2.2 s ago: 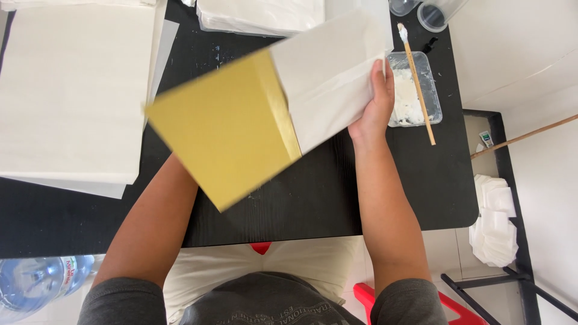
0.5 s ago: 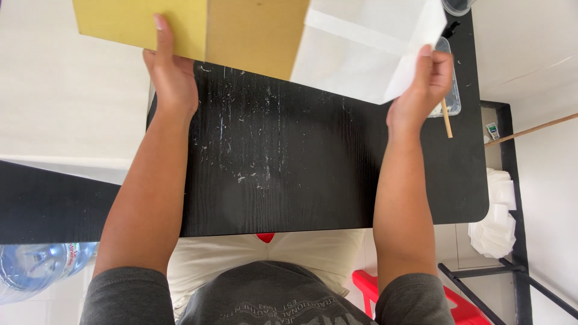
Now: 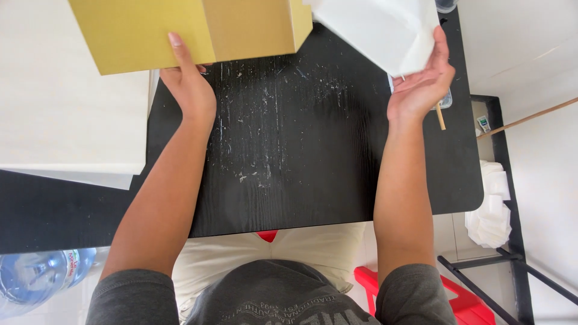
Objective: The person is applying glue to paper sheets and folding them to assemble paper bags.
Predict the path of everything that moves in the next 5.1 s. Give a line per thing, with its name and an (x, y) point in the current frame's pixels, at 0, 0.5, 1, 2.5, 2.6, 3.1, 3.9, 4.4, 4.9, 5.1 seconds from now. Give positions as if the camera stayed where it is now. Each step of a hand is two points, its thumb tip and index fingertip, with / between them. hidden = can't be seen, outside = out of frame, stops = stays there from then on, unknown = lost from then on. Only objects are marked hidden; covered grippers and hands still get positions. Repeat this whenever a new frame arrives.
yellow cardboard template: (197, 25) (200, 23) (206, 22) (215, 12) (215, 14) (215, 19) (216, 12) (218, 8) stops
folded white paper bag: (384, 29) (361, 18) (358, 15) (367, 10) (367, 10) (367, 10) (367, 10) (357, 5) outside outside
wooden glue brush: (440, 116) (440, 116) (440, 116) (440, 116) (440, 116) (411, 49) (441, 71) (444, 92) stops
clear plastic glue tub: (443, 97) (443, 97) (443, 97) (443, 97) (443, 97) (401, 71) (424, 87) (433, 90) stops
left hand: (172, 38)/(199, 49) (183, 35)/(190, 81) (190, 36)/(192, 81) (195, 35)/(193, 80) (195, 34)/(195, 78) stops
right hand: (444, 62)/(437, 28) (382, 12)/outside (379, 18)/(389, 23) (405, 16)/(420, 8) (408, 40)/(437, 36) (413, 60)/(429, 57) (408, 78)/(457, 59) (375, 9)/outside (357, 22)/(363, 1) (356, 23)/outside

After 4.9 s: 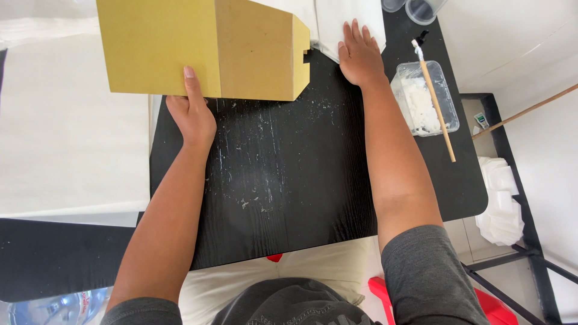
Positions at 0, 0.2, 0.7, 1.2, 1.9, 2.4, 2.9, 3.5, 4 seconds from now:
yellow cardboard template: (210, 47) (211, 50) (208, 51) (261, 85) (264, 155) stops
white paper sheet: (72, 125) (72, 125) (72, 125) (72, 125) (72, 125) (72, 125) (74, 138) (78, 124) (70, 125)
left hand: (188, 71)/(191, 110) (188, 71)/(190, 111) (182, 75)/(216, 98) (264, 140)/(256, 132) (134, 205)/(108, 162) (113, 189)/(105, 170) (104, 175)/(102, 165) (113, 183)/(114, 169) (49, 182)/(69, 173)
right hand: (342, 43)/(346, 23) (341, 45)/(348, 20) (336, 52)/(330, 89) (314, 86)/(312, 75) (303, 105)/(312, 82) (300, 107)/(298, 95) (280, 115)/(277, 106) (138, 43)/(120, 21) (136, 24)/(117, 15)

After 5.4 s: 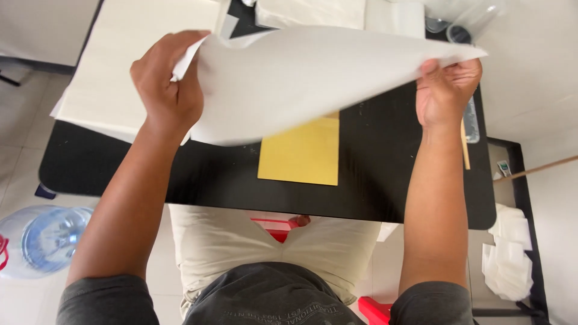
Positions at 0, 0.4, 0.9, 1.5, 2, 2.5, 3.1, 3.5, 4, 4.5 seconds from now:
yellow cardboard template: (300, 144) (300, 144) (300, 144) (302, 144) (305, 143) (218, 95) (320, 116) (311, 130) (313, 117) (313, 117)
white paper sheet: (312, 79) (343, 76) (329, 79) (333, 95) (327, 91) (347, 64) stops
left hand: (186, 51)/(203, 35) (271, 23)/(277, 27) (269, 27)/(248, 47) (282, 60)/(296, 41) (272, 40)/(275, 39) (194, 5)/outside (301, 36)/(302, 46) (310, 72)/(313, 57) (371, 160)/(391, 142) (367, 155)/(389, 139)
right hand: (429, 62)/(437, 43) (442, 47)/(448, 49) (393, 62)/(413, 52) (353, 92)/(355, 77) (352, 94)/(355, 78) (352, 93)/(355, 78) (355, 86)/(361, 71) (365, 81)/(362, 66) (277, 161)/(279, 160) (277, 162)/(279, 159)

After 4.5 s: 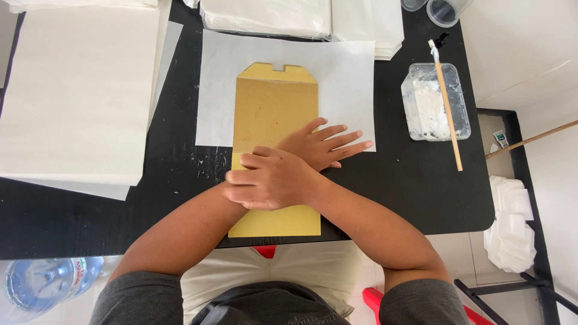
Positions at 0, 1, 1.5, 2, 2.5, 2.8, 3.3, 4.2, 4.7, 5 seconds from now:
yellow cardboard template: (273, 137) (275, 154) stops
left hand: (344, 166)/(366, 148) (242, 77)/(247, 75) (245, 76)/(250, 78) (245, 75)/(250, 77) (245, 75)/(249, 79) (245, 75)/(249, 79) (247, 75)/(250, 78) (292, 113)/(287, 82) stops
right hand: (236, 196)/(239, 191) (323, 103)/(323, 79) (323, 101)/(319, 78) (316, 104)/(317, 78) (317, 104)/(315, 79) (317, 103)/(315, 80) (317, 105)/(316, 81) (345, 87)/(356, 69) (351, 87)/(379, 64) (354, 88)/(367, 106)

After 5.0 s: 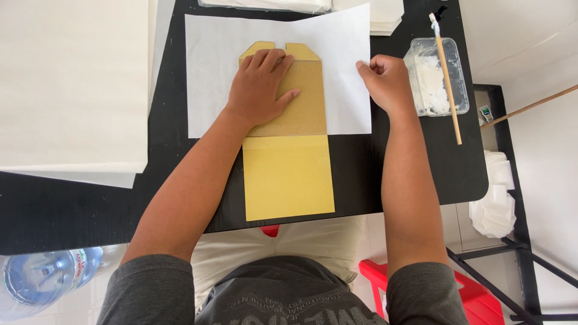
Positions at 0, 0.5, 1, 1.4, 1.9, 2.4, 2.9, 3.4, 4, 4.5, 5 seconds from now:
white paper sheet: (332, 77) (220, 74) (215, 73) (213, 75) (213, 74) (215, 73) (223, 72) (247, 82) (247, 82) (256, 87) (265, 87)
left hand: (297, 92)/(290, 60) (298, 92)/(289, 61) (263, 75)/(277, 78) (270, 75)/(278, 58) (285, 81)/(278, 56) (265, 69)/(278, 53) (291, 92)/(282, 69) (306, 103)/(311, 76) (313, 105)/(323, 83) (350, 122)/(350, 95) (353, 77)/(348, 43)
right hand: (359, 64)/(373, 82) (313, 46)/(330, 64) (276, 54)/(288, 67) (283, 49)/(310, 58) (314, 73)/(323, 88) (287, 84)/(295, 90) (306, 103)/(311, 98) (335, 169)/(347, 137) (343, 170)/(348, 144) (343, 170)/(349, 144) (347, 169)/(353, 143)

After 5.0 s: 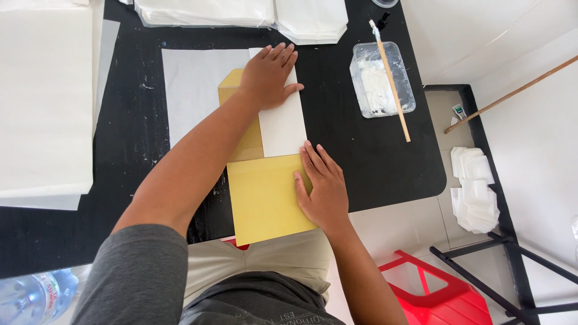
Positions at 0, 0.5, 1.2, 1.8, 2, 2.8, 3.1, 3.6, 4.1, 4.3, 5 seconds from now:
white paper sheet: (203, 95) (203, 95) (203, 95) (203, 95) (203, 95) (203, 95) (203, 95) (203, 95) (196, 94) (196, 92) (202, 75)
left hand: (302, 85)/(295, 53) (309, 137)/(309, 100) (287, 150)/(299, 131) (305, 90)/(297, 55) (299, 135)/(305, 106) (306, 114)/(305, 80) (297, 150)/(307, 129) (264, 142)/(263, 111) (262, 139)/(264, 108) (262, 140)/(264, 108) (217, 107)/(220, 89)
right hand: (298, 175)/(301, 148) (297, 174)/(302, 150) (296, 174)/(301, 149) (299, 175)/(301, 149) (299, 174)/(302, 148) (298, 175)/(302, 149) (296, 175)/(299, 150) (294, 174)/(301, 151) (270, 91)/(269, 62) (268, 88)/(268, 58) (263, 86)/(268, 56)

